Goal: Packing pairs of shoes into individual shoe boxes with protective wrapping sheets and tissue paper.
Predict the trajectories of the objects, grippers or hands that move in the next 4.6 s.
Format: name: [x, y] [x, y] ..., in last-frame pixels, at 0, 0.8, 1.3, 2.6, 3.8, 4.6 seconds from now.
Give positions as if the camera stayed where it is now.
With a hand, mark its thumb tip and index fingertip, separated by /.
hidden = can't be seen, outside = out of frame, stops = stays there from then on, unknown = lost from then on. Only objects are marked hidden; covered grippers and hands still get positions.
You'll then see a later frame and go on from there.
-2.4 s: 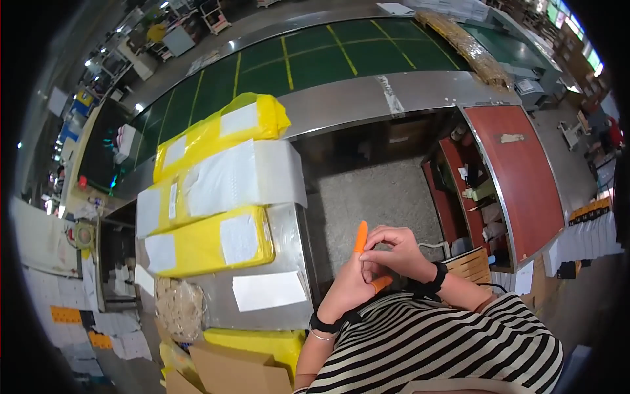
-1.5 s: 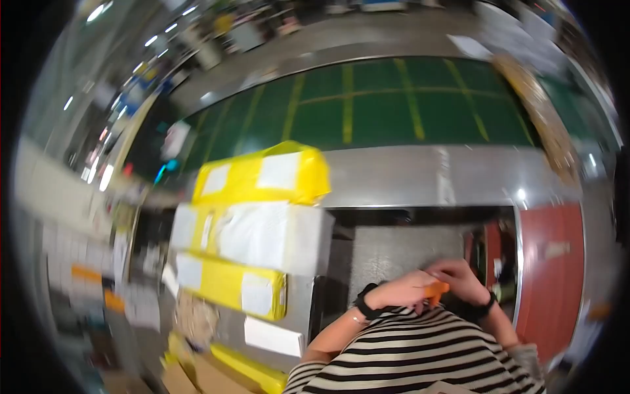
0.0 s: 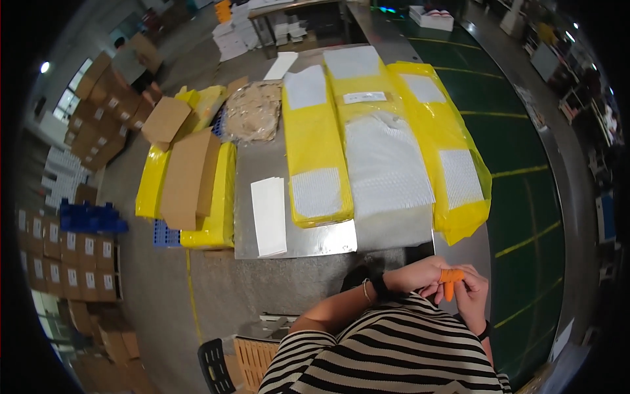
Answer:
left hand: [456, 277]/[445, 299] [474, 309]/[464, 325] [469, 305]/[468, 320] [407, 251]/[407, 238] [404, 180]/[420, 182] [406, 179]/[420, 183]
right hand: [453, 282]/[451, 275] [472, 304]/[474, 300] [463, 301]/[465, 296] [424, 231]/[427, 215] [403, 206]/[411, 205] [409, 195]/[415, 199]

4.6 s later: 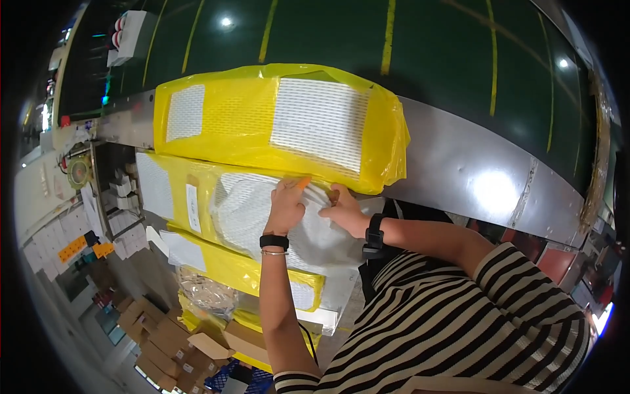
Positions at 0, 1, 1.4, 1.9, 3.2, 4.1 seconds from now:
white tissue wrapping sheets: [293, 223] [289, 231] [281, 230] [273, 225] [287, 203] [274, 224]
left hand: [299, 203]/[309, 182] [290, 213]/[293, 207] [305, 199]/[305, 187] [301, 207]/[286, 192] [318, 247]/[302, 251] [323, 253]/[322, 247]
right hand: [319, 211]/[328, 187] [332, 210]/[335, 211] [329, 209]/[327, 208] [343, 223]/[340, 214] [316, 140]/[308, 126] [324, 245]/[298, 252]

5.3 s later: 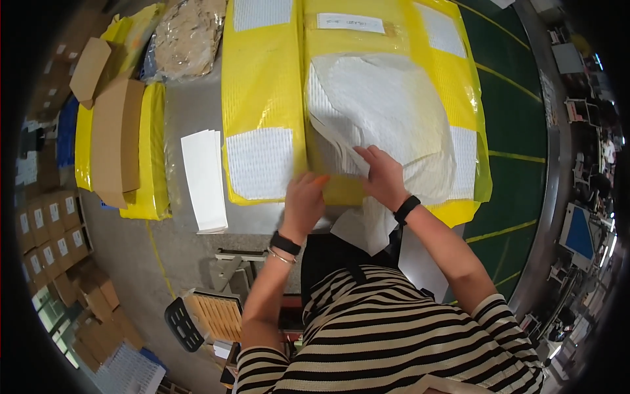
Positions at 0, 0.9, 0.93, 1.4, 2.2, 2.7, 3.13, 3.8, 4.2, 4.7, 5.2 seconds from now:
left hand: [321, 192]/[326, 179] [316, 192]/[319, 190] [316, 192]/[319, 190] [315, 194]/[321, 190] [314, 193]/[318, 188] [323, 192]/[327, 185] [314, 186]/[322, 181] [309, 188]/[318, 185] [312, 186]/[321, 184] [311, 178]/[325, 173] [312, 169]/[320, 162]
right hand: [364, 172]/[356, 153] [344, 178]/[336, 172] [344, 178]/[336, 171] [336, 188]/[327, 182] [352, 195]/[337, 186] [351, 193]/[337, 178] [346, 192]/[332, 184] [336, 189]/[334, 186] [339, 194]/[331, 185] [333, 206]/[330, 190] [337, 198]/[332, 194]

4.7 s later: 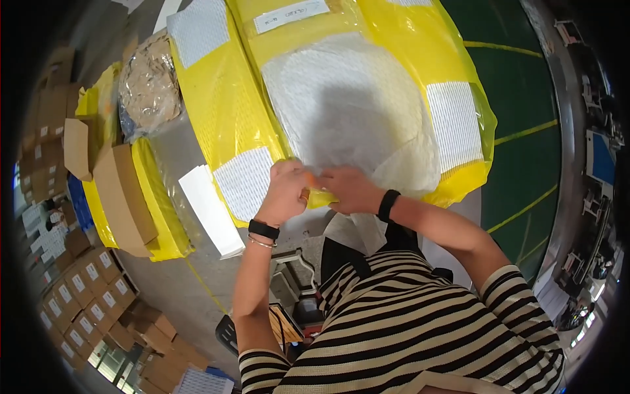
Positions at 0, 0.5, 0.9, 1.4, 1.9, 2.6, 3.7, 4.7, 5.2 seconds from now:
left hand: [301, 188]/[313, 179] [300, 178]/[306, 168] [298, 187]/[303, 184] [303, 192]/[304, 186] [334, 192]/[332, 196] [334, 193]/[338, 197] [329, 184]/[322, 178] [333, 172]/[321, 169] [338, 158]/[328, 157]
right hand: [333, 206]/[325, 192] [335, 196]/[330, 193] [328, 181]/[312, 177] [341, 189]/[314, 178] [340, 189]/[331, 186] [340, 186]/[330, 185] [337, 157]/[329, 131] [347, 153]/[337, 135] [349, 153]/[336, 137]

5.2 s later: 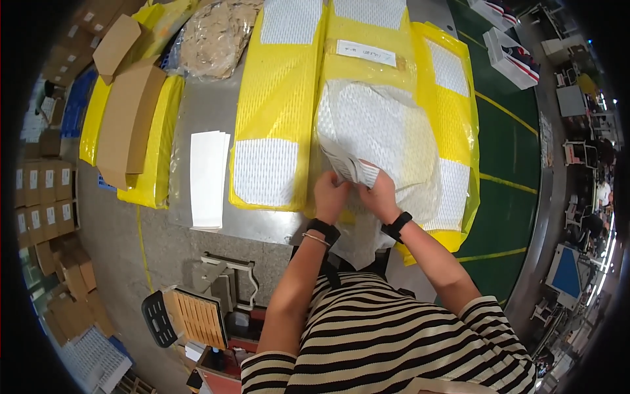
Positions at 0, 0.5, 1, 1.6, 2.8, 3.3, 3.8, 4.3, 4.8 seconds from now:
white tissue wrapping sheets: [376, 148] [375, 148] [377, 146] [374, 149] [377, 156] [375, 154] [371, 154] [372, 150] [381, 162]
left hand: [347, 183]/[337, 179] [335, 191]/[321, 175] [331, 196]/[322, 176] [333, 194]/[322, 175] [318, 213]/[320, 213] [321, 211]/[324, 211] [319, 213]/[326, 211] [342, 177]/[329, 152] [355, 190]/[350, 163]
right hand: [362, 181]/[358, 163] [359, 189]/[352, 167] [373, 190]/[369, 166] [344, 202]/[344, 176] [335, 200]/[323, 189] [333, 208]/[322, 191] [332, 205]/[322, 196] [376, 182]/[370, 174] [419, 249]/[422, 241]

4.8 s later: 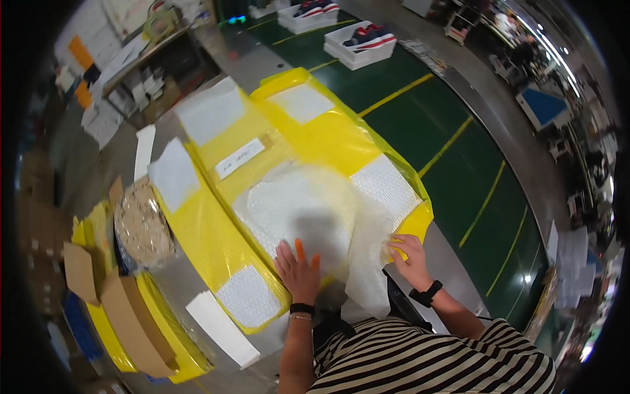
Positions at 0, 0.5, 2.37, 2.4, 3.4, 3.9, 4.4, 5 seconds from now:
white tissue wrapping sheets: [313, 225] [332, 228] hidden hidden hidden hidden hidden hidden
left hand: [316, 257]/[296, 243] [323, 254]/[308, 239] [503, 328]/[509, 321] [503, 334]/[511, 329] [503, 387]/[517, 376] [492, 381]/[517, 369] [497, 378]/[500, 376] [491, 370]/[489, 364]
right hand: [394, 253]/[391, 246] [432, 302]/[432, 294] [514, 329]/[508, 314] [520, 336]/[514, 321] [520, 372]/[519, 372] [516, 372]/[514, 371] [513, 371]/[510, 368] [506, 379]/[502, 378]

